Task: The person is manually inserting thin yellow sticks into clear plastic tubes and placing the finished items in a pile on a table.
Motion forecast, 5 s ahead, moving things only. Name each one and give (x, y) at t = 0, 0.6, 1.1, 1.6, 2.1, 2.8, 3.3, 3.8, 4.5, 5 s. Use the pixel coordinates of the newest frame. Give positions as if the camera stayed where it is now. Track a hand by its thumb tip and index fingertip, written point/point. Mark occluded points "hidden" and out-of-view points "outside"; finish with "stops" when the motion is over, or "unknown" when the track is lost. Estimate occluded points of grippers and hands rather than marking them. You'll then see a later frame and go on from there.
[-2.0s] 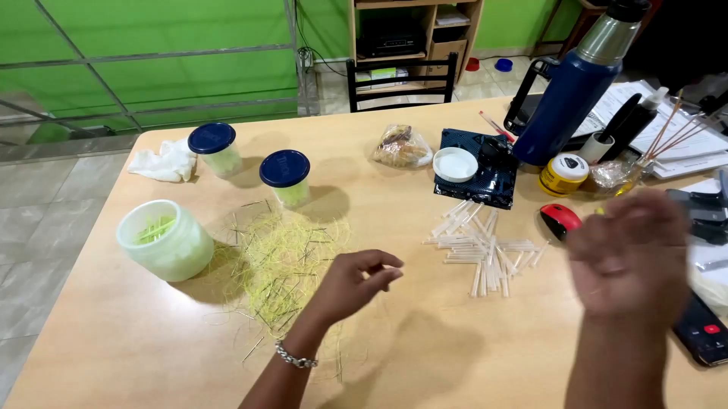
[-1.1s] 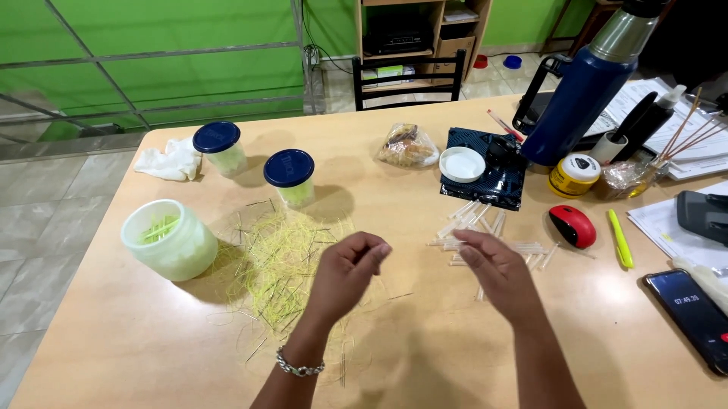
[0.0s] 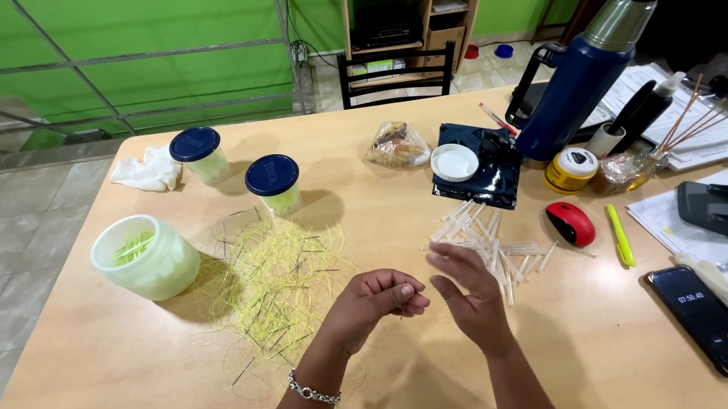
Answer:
needle with yellow thread: (407, 300) (409, 283) (404, 281) (414, 293) (414, 301) (417, 302) (403, 287) (391, 280) (405, 271) (405, 279)
left hand: (410, 289)/(420, 288) (403, 279)/(408, 259) (399, 277)/(399, 250) (413, 302)/(422, 285) (411, 308)/(426, 288) (415, 312)/(430, 295) (396, 285)/(400, 260) (389, 277)/(386, 247) (388, 280)/(410, 260) (403, 282)/(408, 275)
right hand: (433, 277)/(427, 256) (421, 284)/(409, 274) (414, 288)/(410, 291) (437, 276)/(428, 269) (434, 276)/(435, 260) (423, 286)/(426, 279) (413, 289)/(411, 291) (410, 302)/(410, 315) (467, 287)/(467, 293) (507, 254)/(511, 246)

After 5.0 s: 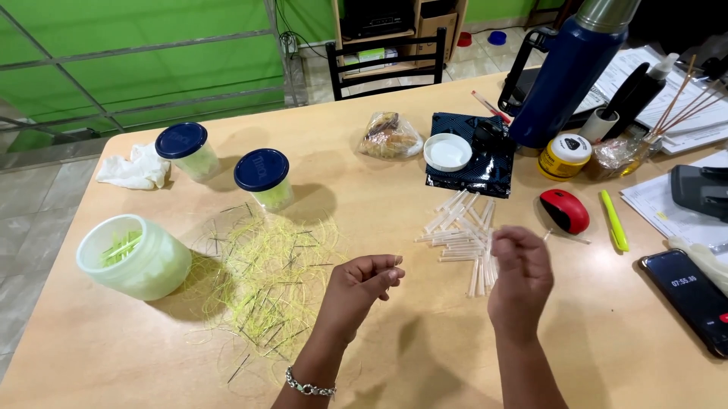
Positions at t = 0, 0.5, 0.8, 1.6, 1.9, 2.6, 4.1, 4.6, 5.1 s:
needle with yellow thread: (399, 270) (413, 290) (407, 287) (412, 294) (410, 293) (388, 274) (407, 282) (411, 292) (419, 301)
left hand: (397, 274)/(402, 266) (409, 298)/(421, 286) (403, 294)/(416, 279) (412, 309)/(425, 287) (410, 306)/(423, 282) (391, 276)/(390, 252) (407, 287)/(411, 273) (411, 303)/(420, 292) (416, 312)/(430, 303)
right hand: (501, 243)/(505, 234) (427, 269)/(417, 266) (428, 267)/(428, 258) (431, 279)/(417, 274) (424, 275)/(414, 272) (408, 290)/(404, 297) (429, 267)/(416, 257) (423, 290)/(417, 277) (426, 295)/(420, 286)

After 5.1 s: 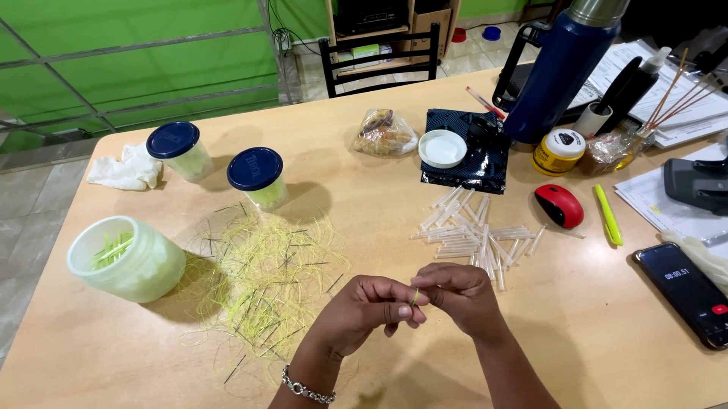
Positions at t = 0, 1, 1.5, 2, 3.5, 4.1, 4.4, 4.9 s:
needle with yellow thread: (414, 299) (395, 269) (391, 258) (389, 254) (390, 273) (401, 261) (421, 280) (407, 281)
left hand: (410, 310)/(425, 301) (402, 282)/(405, 267) (391, 272)/(394, 248) (383, 268)/(393, 249) (393, 286)/(399, 264) (397, 278)/(403, 256) (421, 298)/(428, 287) (411, 291)/(418, 273)
right hand: (421, 293)/(414, 284) (405, 279)/(400, 273) (404, 287)/(399, 292) (484, 274)/(491, 290) (406, 289)/(396, 284) (425, 297)/(418, 296) (479, 263)/(461, 250) (439, 270)/(429, 251)

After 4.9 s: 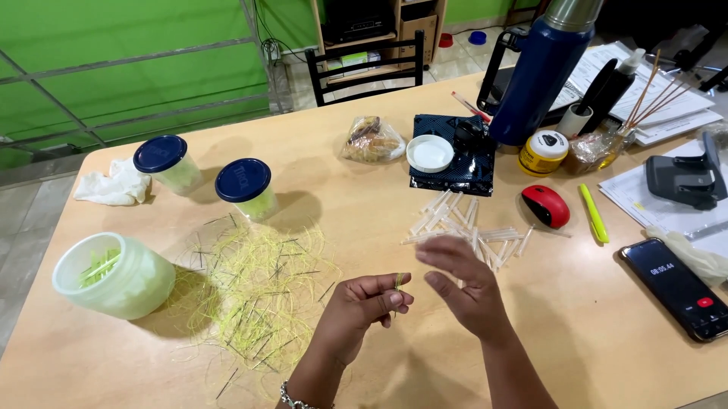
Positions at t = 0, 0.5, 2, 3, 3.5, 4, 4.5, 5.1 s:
needle with yellow thread: (397, 286) (408, 303) (392, 280) (390, 276) (390, 292) (389, 306) (385, 322) (402, 281)
left hand: (401, 296)/(408, 278) (406, 314)/(422, 297) (395, 290)/(401, 278) (390, 285)/(397, 279) (391, 305)/(398, 292) (394, 318)/(393, 307) (391, 329)/(380, 302) (403, 289)/(398, 281)
right hand: (428, 274)/(417, 256) (416, 275)/(409, 274) (424, 270)/(415, 263) (400, 287)/(395, 285) (397, 307)/(392, 302) (391, 320)/(392, 294) (391, 328)/(382, 319) (408, 278)/(408, 284)

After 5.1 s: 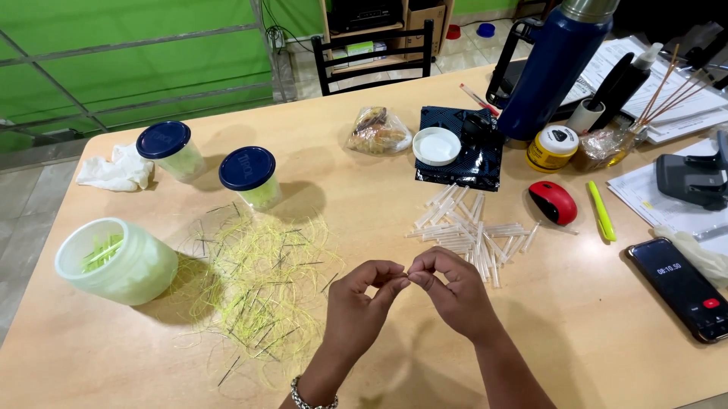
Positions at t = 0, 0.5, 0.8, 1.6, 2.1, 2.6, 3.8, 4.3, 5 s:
needle with yellow thread: (406, 275) (404, 270) (397, 278) (399, 282) (477, 229) (474, 234) (377, 272) (377, 271) (368, 275)
left hand: (407, 282)/(402, 275) (396, 277)/(393, 267) (399, 282)/(396, 277) (401, 284)/(392, 271) (438, 206)/(433, 208) (417, 214)/(425, 212) (364, 281)/(345, 276) (369, 281)/(351, 273) (359, 284)/(362, 278)
right hand: (412, 271)/(413, 277) (401, 291)/(402, 256) (390, 301)/(381, 265) (409, 281)/(402, 281) (487, 232)/(481, 229) (482, 237)/(476, 232) (391, 267)/(387, 264) (389, 265)/(384, 265) (378, 272)/(373, 266)

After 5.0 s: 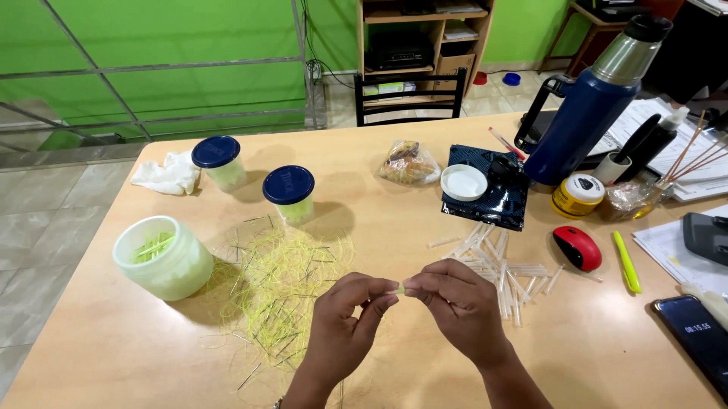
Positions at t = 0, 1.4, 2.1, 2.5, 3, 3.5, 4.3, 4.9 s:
needle with yellow thread: (402, 290) (410, 293) (415, 293) (415, 295) (413, 294) (416, 292) (405, 294) (403, 307)
clear plastic tube: (387, 292) (399, 296) (401, 298) (403, 297) (402, 297) (405, 295) (398, 296) (400, 308)
left hand: (393, 297)/(396, 292) (400, 300)/(404, 293) (402, 302)/(404, 293) (404, 300)/(407, 293) (404, 301)/(405, 291) (404, 302)/(408, 291) (400, 301)/(405, 301) (399, 310)/(398, 316)
right hand: (410, 288)/(407, 282) (418, 292)/(414, 288) (427, 288)/(423, 286) (425, 292)/(420, 284) (429, 297)/(424, 283) (426, 298)/(421, 284) (415, 295)/(408, 286) (408, 306)/(408, 301)

